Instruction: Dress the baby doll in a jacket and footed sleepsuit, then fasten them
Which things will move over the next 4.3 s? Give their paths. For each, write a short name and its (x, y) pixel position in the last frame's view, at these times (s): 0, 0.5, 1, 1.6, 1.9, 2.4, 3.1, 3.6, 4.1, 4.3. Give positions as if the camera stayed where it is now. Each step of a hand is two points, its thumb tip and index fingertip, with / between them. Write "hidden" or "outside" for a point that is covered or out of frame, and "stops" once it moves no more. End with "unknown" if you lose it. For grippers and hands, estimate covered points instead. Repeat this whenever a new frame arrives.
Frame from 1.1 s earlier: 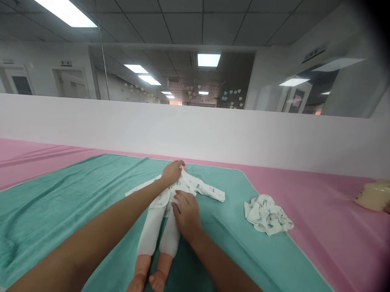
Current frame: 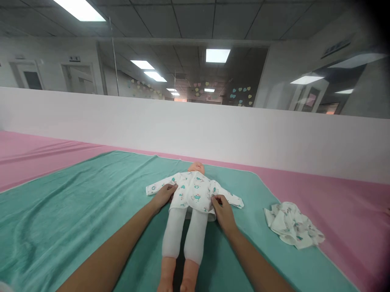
baby doll: (190, 207) (190, 207) (184, 206) (196, 202) stops
white printed baby pants: (292, 225) (292, 225) (292, 225) (292, 225) (292, 225) (292, 225) (277, 214) (210, 236) outside outside
left hand: (178, 185)/(178, 191) (170, 177)/(170, 185) (175, 183)/(177, 189) (188, 200)/(192, 187) (181, 190)/(179, 193) (173, 188)/(172, 186) (159, 260)/(166, 251) outside/(153, 218) outside/(116, 281) outside/(130, 275)
right hand: (212, 197)/(212, 200) (211, 199)/(215, 210) (208, 202)/(208, 198) (211, 199)/(213, 191) (211, 199)/(212, 192) (253, 218)/(250, 205) (293, 218)/(286, 215) unknown

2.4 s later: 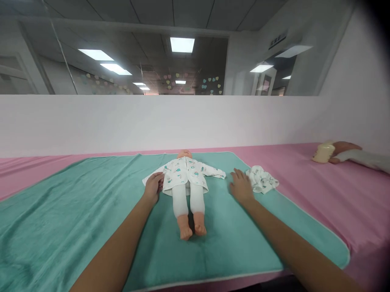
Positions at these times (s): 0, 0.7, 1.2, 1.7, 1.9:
white printed baby pants: (262, 179) (249, 176) (202, 181) outside outside
left hand: (165, 176)/(163, 174) (166, 231)/(170, 224) (181, 249)/(155, 195) (130, 274)/(138, 242) (151, 271)/(148, 233)
right hand: (233, 182)/(230, 174) (258, 174)/(254, 174) (258, 131)/(246, 123) outside/(192, 269) outside

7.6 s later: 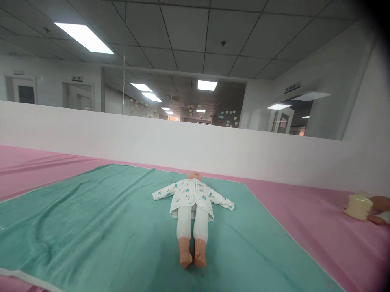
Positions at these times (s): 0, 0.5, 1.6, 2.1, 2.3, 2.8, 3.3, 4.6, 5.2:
white printed baby pants: hidden (198, 266) (201, 271) (196, 269) (197, 269) (198, 264) (200, 267) (205, 267) (207, 246)

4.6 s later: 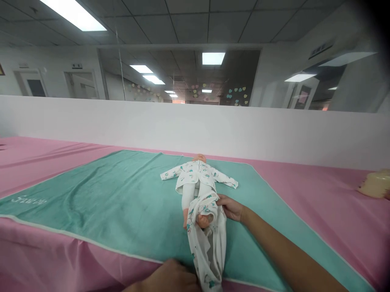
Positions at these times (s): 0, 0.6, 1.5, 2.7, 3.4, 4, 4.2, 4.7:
white printed baby pants: (206, 233) (208, 217) (198, 210) (191, 211) (185, 210) stops
left hand: outside (203, 195)/(201, 201) (190, 180)/(189, 186) (189, 181)/(190, 176) (188, 176)/(187, 180) (188, 177)/(190, 183) (189, 181)/(191, 180) (185, 173)/(189, 177)
right hand: (216, 206)/(208, 199) (217, 192)/(219, 194) (217, 186)/(214, 188) (189, 182)/(191, 184) (191, 185)/(188, 187) (190, 186)/(192, 191) (195, 178)/(198, 186) (183, 196)/(180, 191)

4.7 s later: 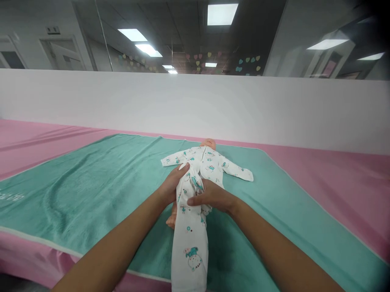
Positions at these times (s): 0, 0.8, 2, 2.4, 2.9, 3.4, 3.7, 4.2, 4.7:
white printed baby pants: (191, 219) (197, 206) (188, 199) (194, 199) (194, 201) (194, 200) (191, 201) (180, 216) (184, 216)
left hand: (192, 165)/(196, 170) (198, 182)/(203, 179) unknown
right hand: (190, 199)/(185, 189) (202, 175)/(193, 172) (193, 195)/(185, 181) (202, 178)/(193, 176) (199, 184)/(197, 190) (196, 182)/(192, 175) (194, 195)/(189, 183) (181, 213)/(181, 190) (186, 210)/(179, 185)

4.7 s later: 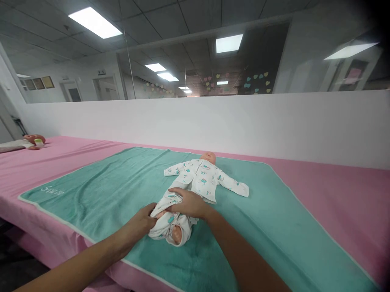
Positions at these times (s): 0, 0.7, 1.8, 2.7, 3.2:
white printed baby pants: (172, 219) (171, 214) (193, 220) (193, 231) (192, 232)
left hand: (168, 218)/(169, 212) (157, 215)/(168, 193) (193, 178)/(196, 181) (196, 209)/(194, 217) (190, 213)/(188, 220)
right hand: (169, 211)/(169, 190) (175, 199)/(175, 192) (214, 180)/(215, 181) (199, 211)/(200, 208) (198, 215)/(204, 210)

